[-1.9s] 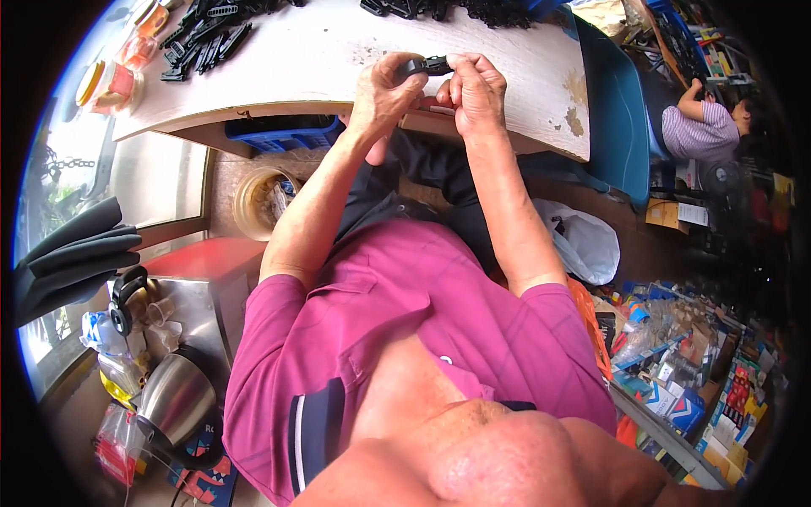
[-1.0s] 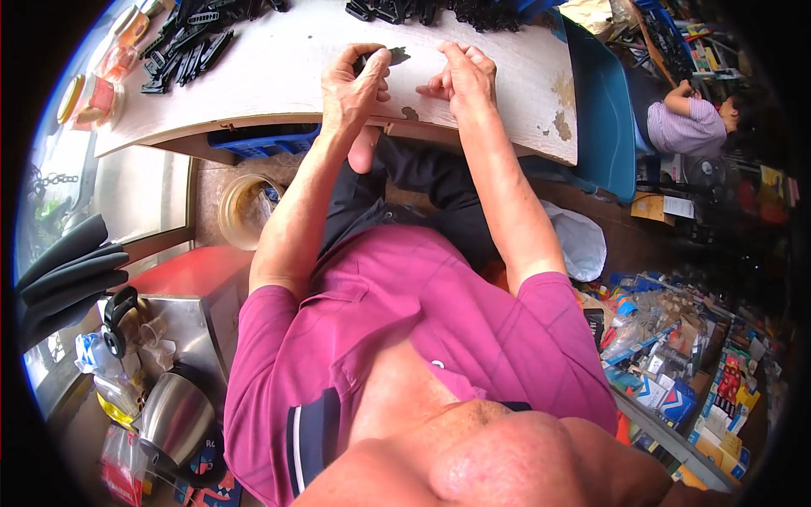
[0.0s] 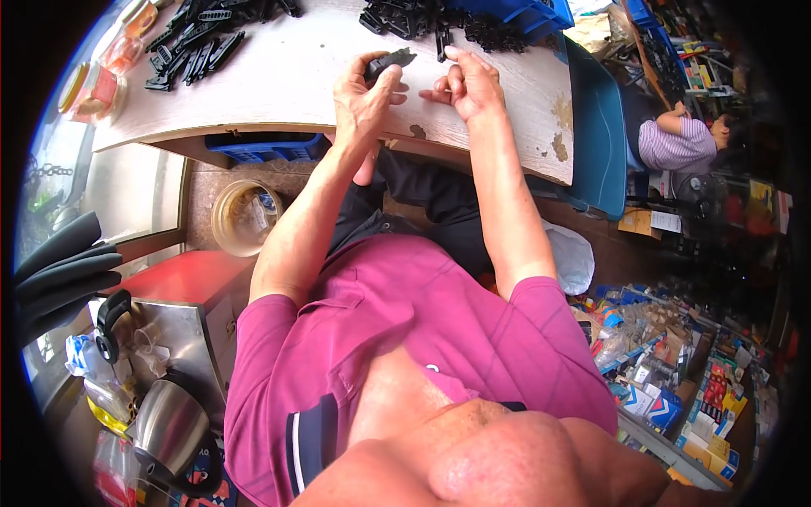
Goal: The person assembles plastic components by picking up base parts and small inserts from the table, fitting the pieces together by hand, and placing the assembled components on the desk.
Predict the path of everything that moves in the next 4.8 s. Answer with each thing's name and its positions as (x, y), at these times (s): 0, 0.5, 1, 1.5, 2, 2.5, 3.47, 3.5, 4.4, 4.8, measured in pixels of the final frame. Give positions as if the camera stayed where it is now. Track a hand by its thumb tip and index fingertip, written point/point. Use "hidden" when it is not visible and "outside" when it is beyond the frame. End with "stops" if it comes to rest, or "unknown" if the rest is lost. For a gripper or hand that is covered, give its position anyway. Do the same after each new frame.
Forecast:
black plastic clip base: (389, 62) (406, 59) (407, 65) (424, 83) (428, 83) (431, 84) (422, 83) (423, 82) (565, 85) hidden
black plastic clip lever: (442, 46) (427, 67) (440, 79) (445, 74) (442, 74) (446, 71) (438, 82) (438, 83) hidden hidden
left hand: (402, 68)/(393, 55) (414, 65)/(403, 51) (417, 72)/(409, 56) (431, 91)/(427, 78) (436, 93)/(430, 81) (441, 93)/(432, 80) (425, 76)/(424, 81) (424, 75)/(424, 80) (439, 90)/(437, 91) (441, 94)/(437, 93)
right hand: (449, 53)/(452, 60) (428, 73)/(429, 78) (456, 71)/(447, 80) (459, 69)/(454, 77) (462, 69)/(456, 77) (466, 70)/(457, 75) (456, 72)/(442, 90) (454, 72)/(440, 93) (581, 93)/(562, 93) (505, 50)/(512, 50)

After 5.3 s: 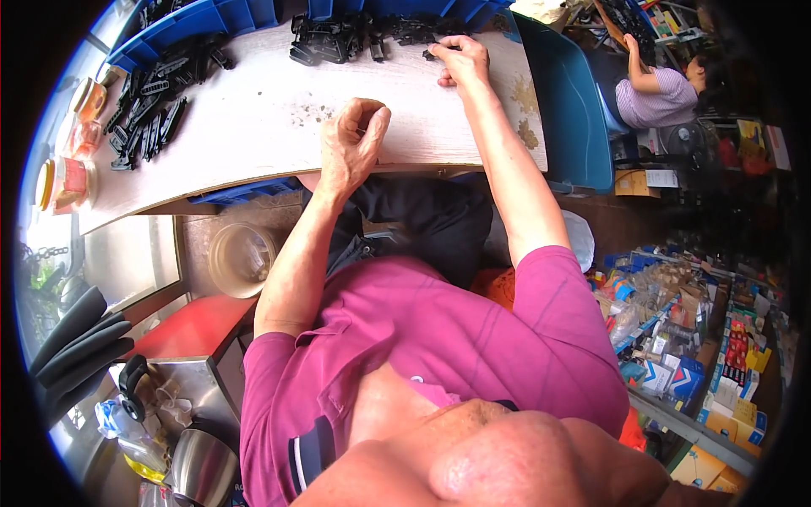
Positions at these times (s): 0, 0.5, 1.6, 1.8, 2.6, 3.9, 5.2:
small black plastic insert: (431, 55) (425, 51) (397, 79) (389, 90) (386, 100) (381, 103) (389, 96)
black plastic clip base: hidden hidden hidden hidden (208, 105) (235, 109) (316, 104)
left hand: (384, 115)/(382, 114) (386, 115)/(383, 115) (383, 80)/(385, 82) (379, 82)/(381, 84) (208, 109)/(197, 105) (227, 117)/(218, 118) (323, 112)/(315, 98)
right hand: (430, 48)/(438, 45) (430, 47)/(438, 48) (396, 82)/(399, 85) (396, 83)/(400, 88) (397, 90)/(401, 96) (393, 95)/(397, 101) (406, 89)/(406, 97)

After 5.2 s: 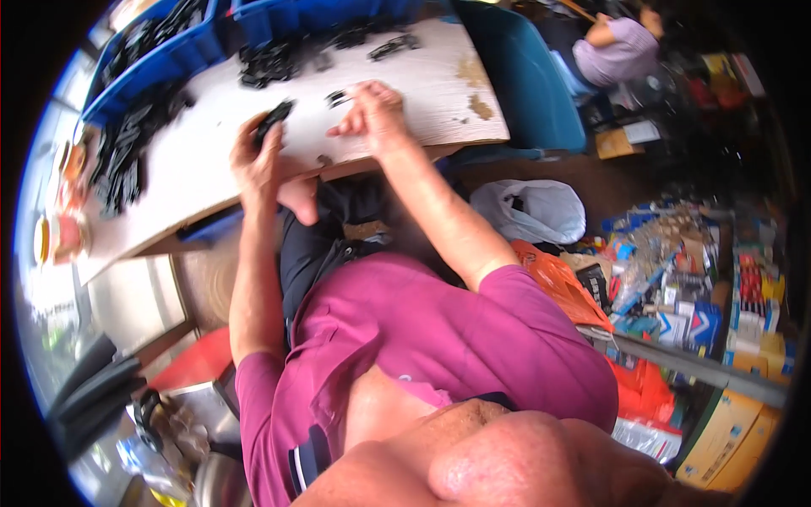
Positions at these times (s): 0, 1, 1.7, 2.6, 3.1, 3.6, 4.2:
black plastic clip base: (272, 120) (323, 115) (313, 123) (281, 103) (285, 111) (282, 132) (308, 151)
black plastic clip lever: (321, 61) (321, 61) (321, 61) (321, 67) (303, 107) (302, 137) (330, 137)
left hand: (279, 126)/(271, 115) (325, 126)/(321, 109) (313, 113)/(311, 114) (290, 101)/(285, 97) (290, 114)/(284, 108) (295, 133)/(280, 123) (320, 158)/(310, 143)
right hand: (351, 88)/(354, 96) (343, 98)/(347, 104) (330, 99)/(338, 103) (325, 76)/(331, 82) (302, 125)/(309, 121) (312, 125)/(317, 134) (345, 123)/(350, 131)

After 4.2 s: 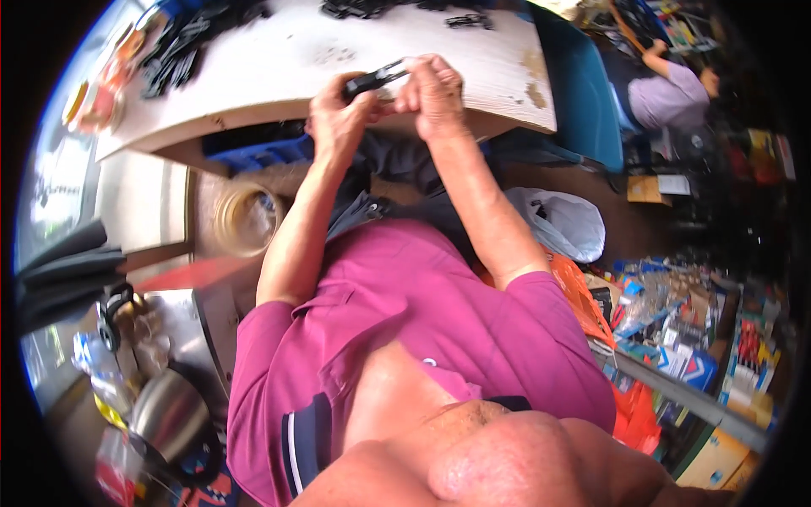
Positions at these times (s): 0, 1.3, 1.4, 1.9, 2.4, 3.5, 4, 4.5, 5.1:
black plastic clip base: (362, 84) (385, 96) (388, 97) (438, 83) (546, 67) hidden hidden hidden hidden
black plastic clip lever: (392, 70) (399, 94) (402, 95) hidden hidden hidden hidden hidden hidden
black plastic clip base: hidden hidden hidden hidden hidden hidden hidden (297, 27) (392, 58)
left hand: (372, 92)/(366, 78) (383, 90)/(384, 93) (387, 90)/(389, 94) (438, 74)/(438, 82) (444, 32)/(444, 24) (438, 49)/(440, 60) (264, 17)/(268, 5) (294, 33)/(289, 21) (395, 63)/(392, 53)
right hand: (408, 63)/(410, 72) (406, 83)/(402, 99) (410, 84)/(405, 98) (463, 73)/(454, 87) (570, 76)/(555, 80) (449, 47)/(452, 58) (447, 54)/(447, 62) (450, 55)/(448, 62) (454, 48)/(450, 57)

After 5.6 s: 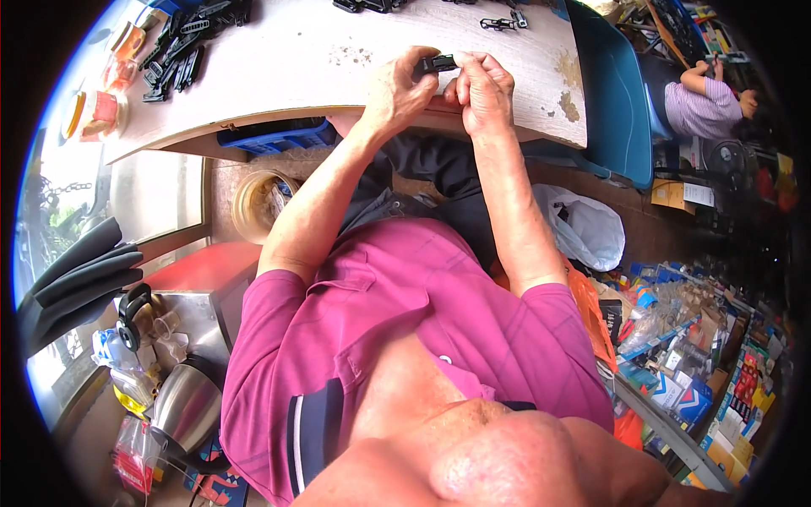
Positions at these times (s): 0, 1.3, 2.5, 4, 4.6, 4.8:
black plastic clip base: (432, 66) (328, 48) (356, 27) (361, 66) (363, 78) (366, 73)
black plastic clip lever: hidden (352, 2) (370, 41) (388, 66) (387, 78) (390, 73)
left hand: (436, 76)/(434, 55) (339, 53)/(330, 43) (363, 31)/(356, 24) (365, 75)/(370, 70) (366, 90)/(372, 85) (370, 80)/(373, 79)
right hand: (459, 56)/(461, 64) outside (367, 45)/(373, 43) (391, 68)/(397, 60) (397, 80)/(401, 75) (394, 79)/(399, 72)

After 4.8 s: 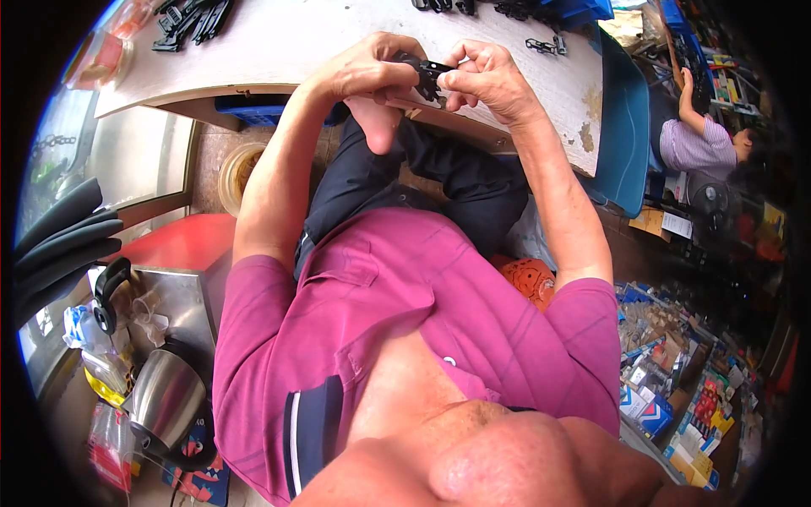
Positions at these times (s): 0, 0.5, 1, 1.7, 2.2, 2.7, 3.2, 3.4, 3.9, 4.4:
black plastic clip base: (412, 67) (428, 56) (451, 58) (599, 96) hidden hidden hidden hidden hidden hidden
black plastic clip lever: (436, 74) (444, 59) (464, 62) hidden hidden hidden hidden hidden hidden hidden
small black plastic insert: hidden (538, 45) (538, 45) (538, 45) (539, 61) (538, 79) (515, 71) (516, 75) stops
left hand: (416, 76)/(415, 75) (430, 46)/(426, 52) (455, 49)/(451, 56) (525, 50)/(526, 37) (530, 58)/(522, 55) (538, 63)/(529, 79) (490, 45)/(479, 36) outside outside outside
right hand: (440, 81)/(443, 74) (460, 40)/(439, 68) (476, 47)/(458, 69) (613, 108)/(592, 113) (566, 76)/(544, 82) (543, 73)/(533, 83) (531, 72)/(526, 79) (532, 77)/(529, 84) stops

